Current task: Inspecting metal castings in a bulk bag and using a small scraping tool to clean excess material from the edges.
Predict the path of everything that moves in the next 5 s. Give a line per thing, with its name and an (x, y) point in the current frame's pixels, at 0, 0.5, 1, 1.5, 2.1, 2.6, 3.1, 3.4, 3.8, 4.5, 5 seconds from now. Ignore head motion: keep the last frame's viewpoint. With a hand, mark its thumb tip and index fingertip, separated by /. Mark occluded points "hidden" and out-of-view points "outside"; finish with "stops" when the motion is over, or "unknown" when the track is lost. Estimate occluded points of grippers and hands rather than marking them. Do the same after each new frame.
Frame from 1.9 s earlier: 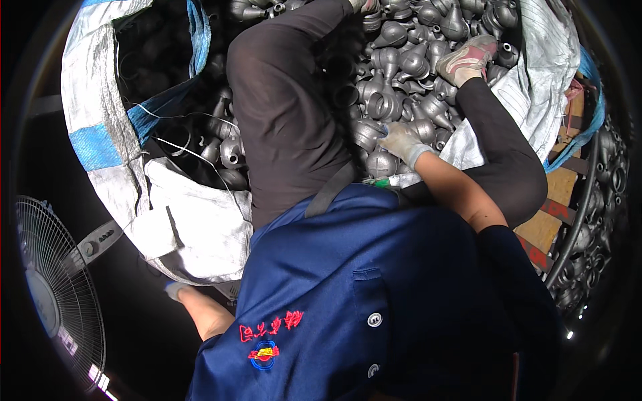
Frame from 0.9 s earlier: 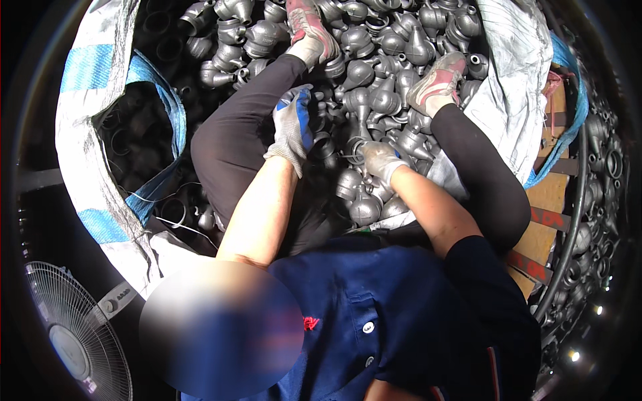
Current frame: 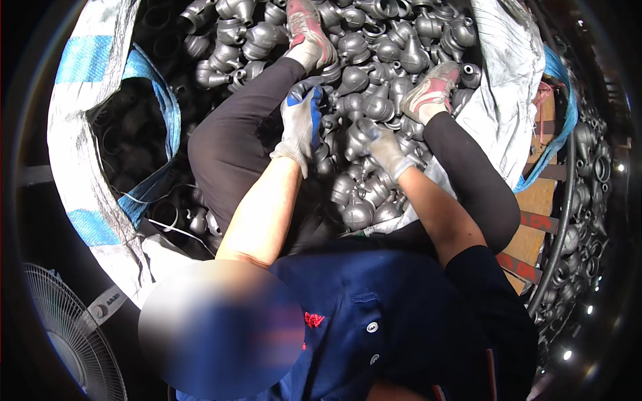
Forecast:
small metal scraping tool: (364, 136) (385, 115) (406, 139) (418, 138) (421, 132) (419, 131) (417, 133) (418, 132) (409, 139) (415, 142) (460, 122)
grey bulb-shaped metal casting: (362, 137) (359, 133) (345, 120) (354, 120) (365, 117) (361, 124) (356, 128) (363, 121) (361, 125) (345, 125) (350, 131)
left hand: (318, 87)/(322, 80) (364, 128)/(367, 102) (321, 103)/(325, 91) (322, 96)/(334, 93) (332, 94)/(344, 86) (333, 97)/(340, 93) (333, 105)/(342, 101) (334, 96)/(340, 107) (338, 107)/(346, 112) (341, 105)/(361, 105) (353, 113)/(372, 114)
right hand: (365, 143)/(364, 140) (383, 125)/(374, 123) (386, 152)/(382, 137) (395, 146)/(394, 133) (410, 138)/(404, 139) (414, 138)/(401, 138) (402, 145)/(395, 139) (413, 142)/(400, 135) (391, 150)/(389, 140) (394, 157)/(383, 147) (417, 115)/(407, 102)

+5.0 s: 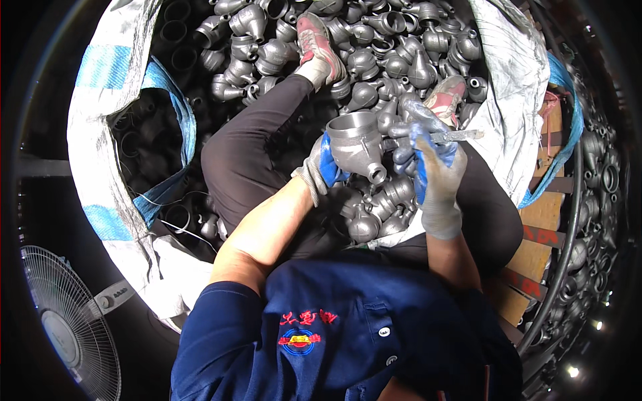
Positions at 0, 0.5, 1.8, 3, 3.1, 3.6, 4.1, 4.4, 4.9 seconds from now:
small metal scraping tool: (459, 135) (414, 145) hidden hidden hidden hidden hidden hidden (420, 135)
grey bulb-shaped metal casting: hidden hidden hidden hidden (424, 142) (425, 134) (399, 112) (372, 132) (370, 109)
left hand: (359, 127)/(378, 128) (356, 136)/(368, 132) (131, 315)/(127, 305) (311, 103)/(323, 99) (310, 93)/(325, 90) (308, 91)/(320, 88) (362, 98)/(369, 82) (365, 86)/(395, 95) (347, 83)/(367, 80)
right hand: (417, 129)/(408, 116) (414, 137)/(391, 129) (404, 141)/(404, 142) (415, 152)/(419, 138) (416, 157)/(417, 145) (424, 143)/(429, 137) (427, 113)/(415, 106) (402, 108)/(391, 100) (397, 154)/(400, 134)

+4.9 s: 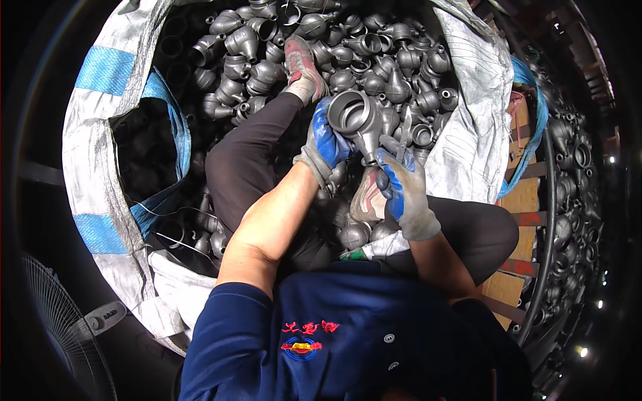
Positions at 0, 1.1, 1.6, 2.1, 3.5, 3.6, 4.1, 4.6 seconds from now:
small metal scraping tool: (403, 138) (418, 143) (404, 159) (420, 136) (405, 136) (402, 136) (393, 144) (401, 144)
grey bulb-shaped metal casting: (356, 120) (365, 128) (359, 136) (367, 123) (372, 128) (370, 128) (362, 136) (374, 139)
left hand: (335, 98)/(353, 94) (347, 121)/(358, 117) (349, 125)/(364, 121) (339, 106)/(344, 105) (351, 106)/(354, 90) (354, 107)/(353, 90) (354, 105)/(353, 90) (371, 124)/(377, 106)
right hand: (384, 156)/(385, 140) (394, 153)/(393, 134) (373, 165)/(378, 139) (404, 149)/(397, 136) (405, 149)/(378, 164) (405, 149)/(379, 166) (396, 154)/(377, 165) (402, 153)/(386, 156)

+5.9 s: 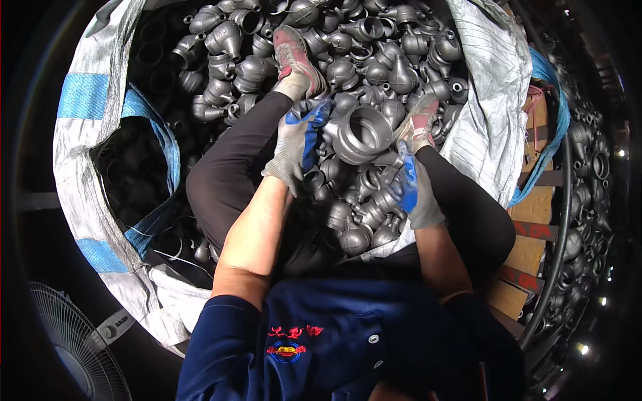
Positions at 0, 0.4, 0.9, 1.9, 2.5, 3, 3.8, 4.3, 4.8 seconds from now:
small metal scraping tool: (409, 137) (420, 144) (428, 141) (414, 144) (432, 152) (468, 157) hidden hidden hidden
grey bulb-shaped metal casting: (362, 135) (365, 141) (368, 136) (365, 138) (370, 160) (347, 162) (226, 241) (174, 366) hidden
left hand: (327, 105)/(331, 108) (329, 110)/(336, 110) (334, 111)/(340, 107) (334, 113)/(335, 113) (352, 135)/(350, 134) (309, 141)/(309, 143) (175, 251)/(171, 242) (176, 381)/(180, 379) (133, 339)/(130, 331)
right hand: (407, 152)/(395, 160) (401, 160)/(397, 151) (405, 155)/(400, 150) (397, 161)/(395, 147) (401, 146)/(402, 130) (437, 144)/(434, 129) (400, 131)/(391, 120) (383, 145)/(377, 143) (393, 149)/(392, 150)

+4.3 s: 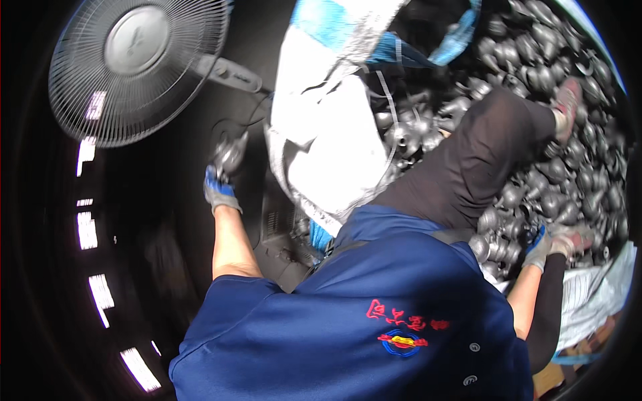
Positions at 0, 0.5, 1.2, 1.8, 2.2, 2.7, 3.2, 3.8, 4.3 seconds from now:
small metal scraping tool: hidden hidden (491, 207) hidden hidden hidden hidden (587, 252) (583, 252)
grey bulb-shaped metal casting: hidden hidden hidden hidden hidden (541, 201) (535, 210) (566, 209) (566, 206)
left hand: (213, 164)/(219, 167) (236, 98)/(240, 93) (551, 129)/(552, 134) (551, 131)/(553, 137) (553, 127)/(555, 134) (556, 145)/(558, 150) (554, 145)/(555, 149) (566, 174)/(572, 178) (567, 175)/(576, 170)
right hand: (541, 219)/(539, 213) (544, 229)/(542, 229) (486, 223)/(493, 223) (461, 218)/(474, 205) (495, 205)/(500, 199) (549, 195)/(548, 191) (542, 222)/(546, 218) (572, 246)/(571, 235) (565, 246)/(570, 233)

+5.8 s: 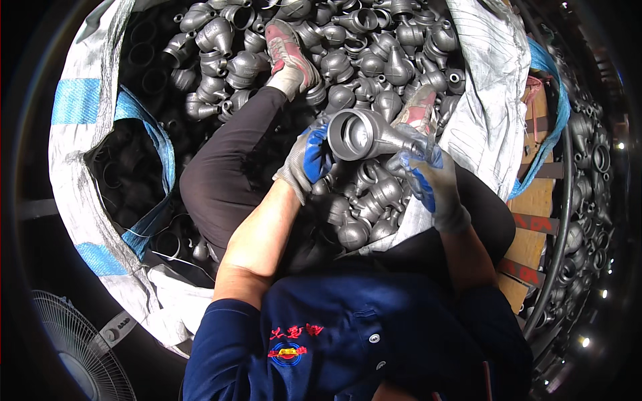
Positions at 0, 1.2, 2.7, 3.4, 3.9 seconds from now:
small metal scraping tool: (431, 142) (426, 128) hidden hidden hidden
grey bulb-shaped metal casting: (359, 134) (373, 133) (481, 89) hidden hidden
left hand: (344, 132)/(353, 119) (342, 126)/(337, 129) (318, 115)/(327, 106) (335, 118)/(338, 110) (332, 124)/(339, 119)
right hand: (407, 156)/(401, 133) (419, 142)/(399, 143) (516, 128)/(502, 117) (440, 73)/(436, 71) (386, 59)/(397, 55)

